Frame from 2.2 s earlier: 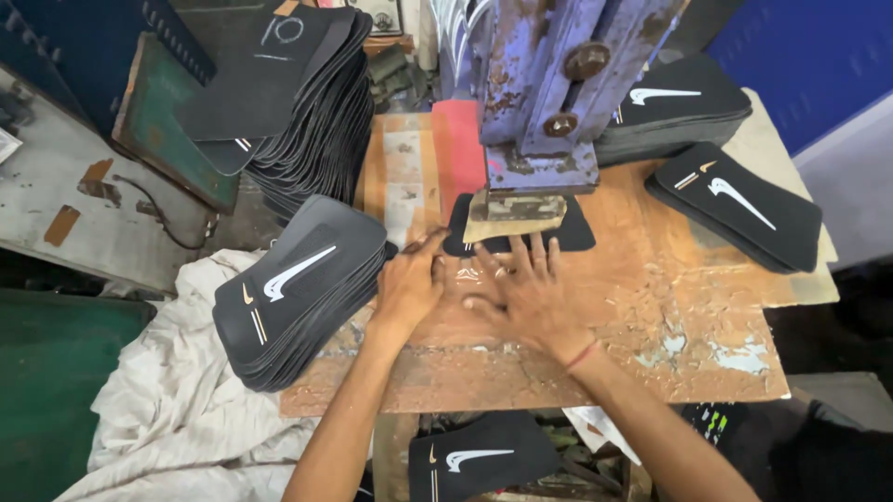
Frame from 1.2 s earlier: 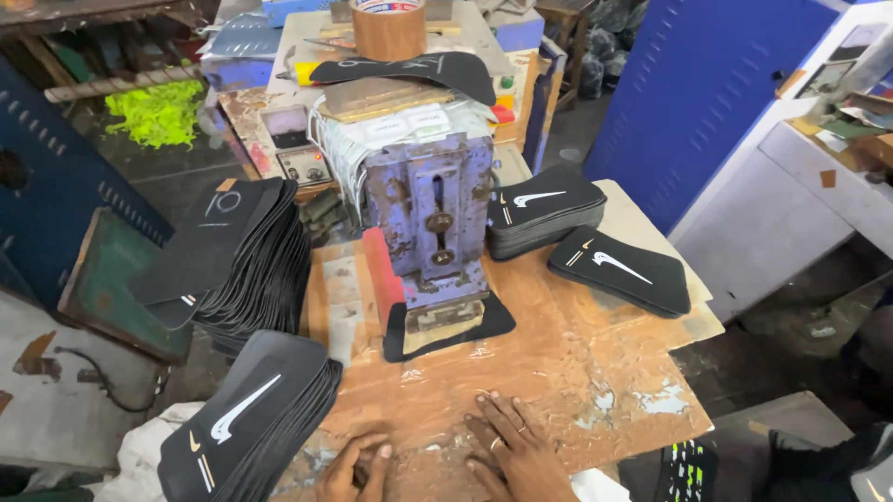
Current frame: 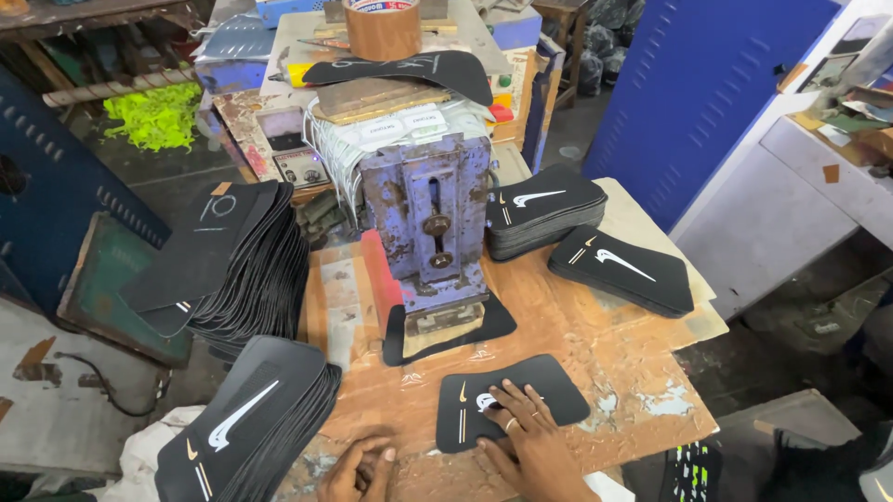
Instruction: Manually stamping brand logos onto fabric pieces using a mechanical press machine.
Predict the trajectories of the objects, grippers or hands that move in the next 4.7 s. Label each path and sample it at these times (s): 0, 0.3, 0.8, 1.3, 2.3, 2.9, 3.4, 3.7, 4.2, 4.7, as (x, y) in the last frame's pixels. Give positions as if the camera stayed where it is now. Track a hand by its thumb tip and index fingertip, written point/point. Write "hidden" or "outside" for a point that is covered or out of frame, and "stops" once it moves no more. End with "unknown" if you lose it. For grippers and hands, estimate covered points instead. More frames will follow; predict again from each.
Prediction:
black fabric piece with white logo: (448, 329) (448, 329) (448, 329) (454, 323) (380, 460) (249, 401) (264, 392) (245, 409) stops
black fabric piece with white logo: (511, 402) (510, 402) (512, 402) (515, 400) (442, 328) (451, 328) stops
black fabric piece with white logo: (624, 268) (624, 268) (624, 268) (624, 268) (624, 268) (624, 268) (624, 268) (624, 268) (481, 407) (498, 394)
left hand: (389, 452)/(381, 442) (389, 452)/(383, 444) (385, 418)/(361, 389) (399, 335)/(398, 344) (343, 488)/(345, 501) (216, 435)/(164, 400) (291, 444)/(217, 389) (298, 433)/(229, 393) (392, 431)/(390, 431) (385, 428)/(374, 413)
right hand: (484, 444)/(491, 414) (485, 444)/(491, 414) (484, 443)/(490, 413) (489, 443)/(493, 409) (415, 421)/(411, 369) (485, 463)/(483, 414) (606, 350)/(600, 319) (604, 349)/(604, 322) (492, 432)/(499, 396) (484, 440)/(490, 407)

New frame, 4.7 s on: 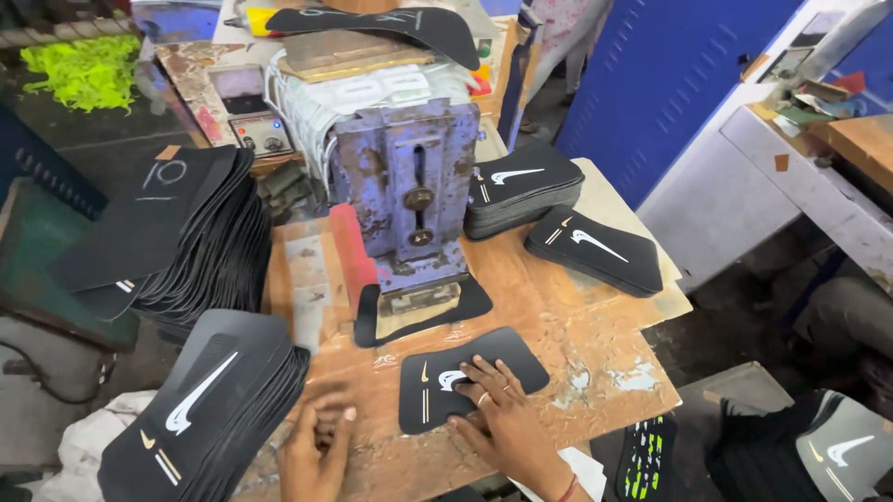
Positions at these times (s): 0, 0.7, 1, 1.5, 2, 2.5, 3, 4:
black fabric piece with white logo: (423, 310) (424, 305) (322, 459) (355, 449) (355, 441) (196, 395) stops
black fabric piece with white logo: (472, 378) (453, 374) (433, 334) (416, 312) stops
black fabric piece with white logo: (597, 250) (597, 250) (597, 250) (597, 250) (597, 250) (595, 255) (474, 380) (465, 381)
left hand: (351, 412)/(338, 396) (367, 336)/(358, 344) outside (309, 477)/(314, 485) (313, 475)/(313, 471) (142, 439)/(112, 414) (330, 429)/(320, 404) (354, 369)/(325, 343)
right hand: (453, 421)/(460, 388) (433, 466)/(433, 405) (417, 431)/(412, 364) (385, 395)/(384, 343) (451, 447)/(447, 399) (545, 311)/(572, 281) (465, 425)/(470, 383) (454, 421)/(459, 387)

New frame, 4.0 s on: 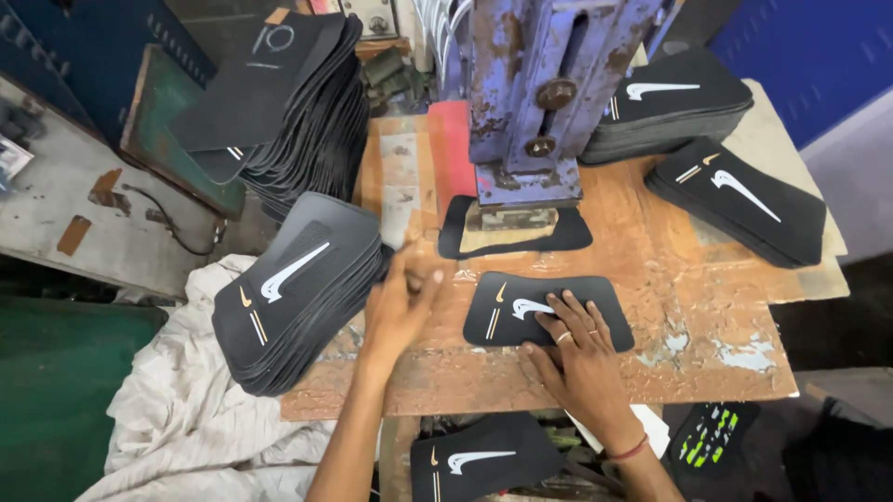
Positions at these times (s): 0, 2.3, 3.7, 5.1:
black fabric piece with white logo: (515, 231) (244, 266) (270, 284) (270, 284)
black fabric piece with white logo: (547, 312) (507, 232) (507, 232) (399, 368)
black fabric piece with white logo: (742, 198) (739, 200) (551, 318) (507, 236)
left hand: (436, 275)/(412, 244) (194, 289)/(169, 257) (414, 321)/(393, 288) (353, 391)/(356, 383)
right hand: (529, 348)/(540, 317) (680, 237)/(741, 191) (528, 362)/(540, 334) (470, 340)/(475, 282)

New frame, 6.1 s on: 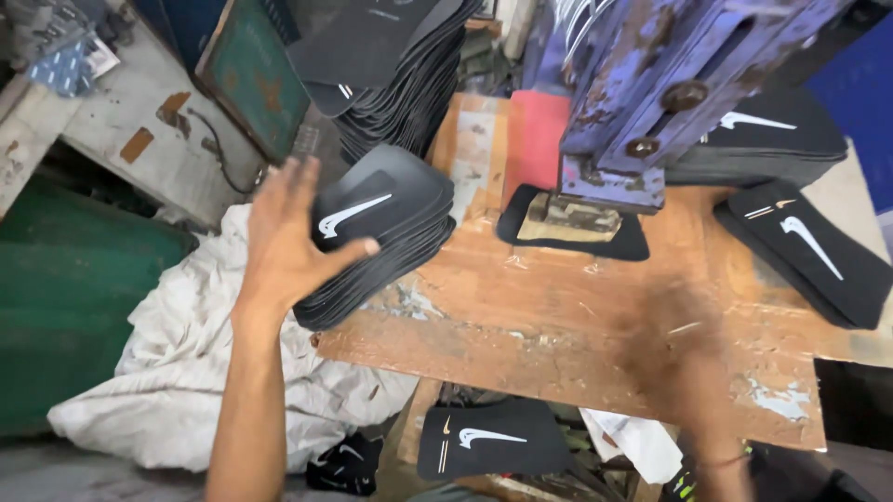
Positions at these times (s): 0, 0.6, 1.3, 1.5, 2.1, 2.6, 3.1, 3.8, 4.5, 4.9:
black fabric piece with white logo: (573, 226) (573, 226) (573, 226) (573, 226) (489, 280) (472, 318) (469, 316) (360, 217) (366, 225) (366, 225)
black fabric piece with white logo: (809, 250) (605, 321) (597, 317) (594, 317) (599, 317) (582, 226) (571, 228) stops
black fabric piece with white logo: hidden (810, 247) (810, 247) (810, 247) (810, 247) (810, 247) (810, 247) (810, 247) (621, 317) (596, 313)
left hand: (369, 244)/(307, 155) (438, 276)/(419, 234) (483, 305)/(480, 280) (489, 275)/(469, 240) (430, 309)/(426, 301) (422, 328)/(425, 320) (418, 328)/(420, 321) (315, 241)/(289, 205) (463, 304)/(460, 285) (465, 307)/(463, 289)
right hand: (638, 341)/(652, 292) (579, 351)/(600, 322) (574, 344)/(590, 319) (571, 343)/(587, 322) (523, 394)/(547, 332) (503, 281)/(528, 233) (544, 365)/(559, 319) (546, 365)/(558, 325) (600, 352)/(619, 318) (569, 345)/(588, 319)

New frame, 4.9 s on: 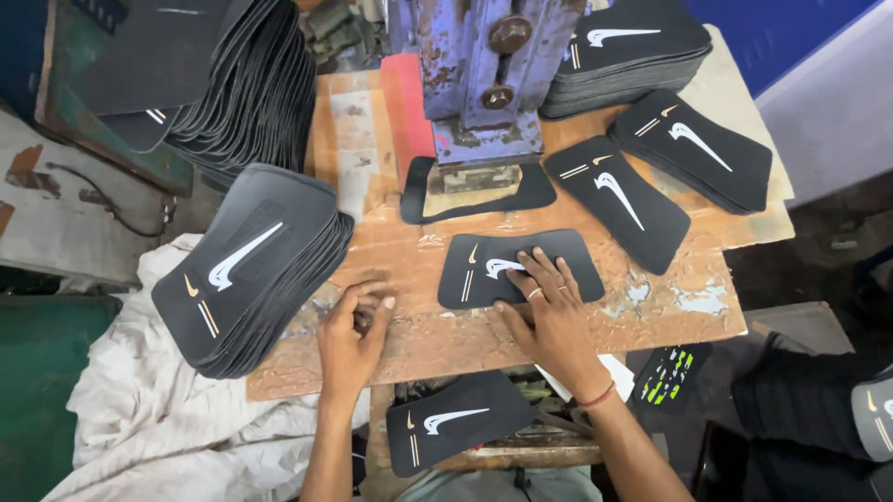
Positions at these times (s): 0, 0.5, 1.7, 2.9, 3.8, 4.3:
black fabric piece with white logo: (477, 191) (479, 178) (388, 311) (229, 254) (241, 257) (241, 257)
black fabric piece with white logo: (519, 269) (518, 264) (473, 191) stops
black fabric piece with white logo: (618, 202) (618, 202) (618, 202) (608, 198) (519, 277) (521, 280)
left hand: (389, 302)/(382, 285) (415, 202)/(392, 179) (345, 334)/(345, 335) (179, 314)/(84, 284) (393, 300)/(385, 282) (407, 231)/(383, 202)
right hand: (500, 308)/(512, 278) (501, 304)/(512, 274) (446, 297)/(438, 250) (576, 233)/(610, 192) (507, 304)/(527, 276) (509, 307)/(525, 279)

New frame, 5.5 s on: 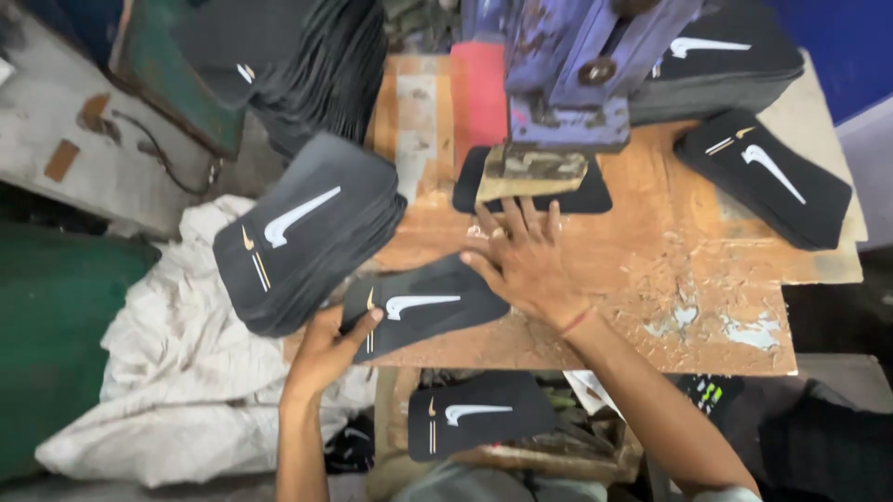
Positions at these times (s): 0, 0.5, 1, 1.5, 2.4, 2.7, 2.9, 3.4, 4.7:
black fabric piece with white logo: (426, 304) (420, 299) (289, 202) (292, 207) (292, 207) (292, 207) (292, 207) (292, 207) hidden
black fabric piece with white logo: (532, 185) (531, 180) (531, 180) (531, 180) (531, 180) (531, 180) (535, 174) (402, 304) (284, 201)
black fabric piece with white logo: (769, 174) (769, 174) (769, 174) (636, 256) (563, 274) (563, 273) (564, 272) (555, 222) (533, 185)
left hand: (379, 314)/(381, 312) (371, 320)/(371, 312) (233, 244)/(163, 199) (432, 275)/(424, 260) (430, 264)/(417, 240) (463, 195)/(446, 172) (466, 179)/(460, 188) (353, 344)/(350, 323) unknown
right hand: (467, 261)/(480, 206) (516, 329)/(524, 288) (556, 308)/(568, 279) (614, 300)/(628, 270) (535, 309)/(551, 276) (535, 309)/(551, 278) (529, 311)/(546, 278) (491, 315)/(506, 250) (505, 330)/(516, 288)

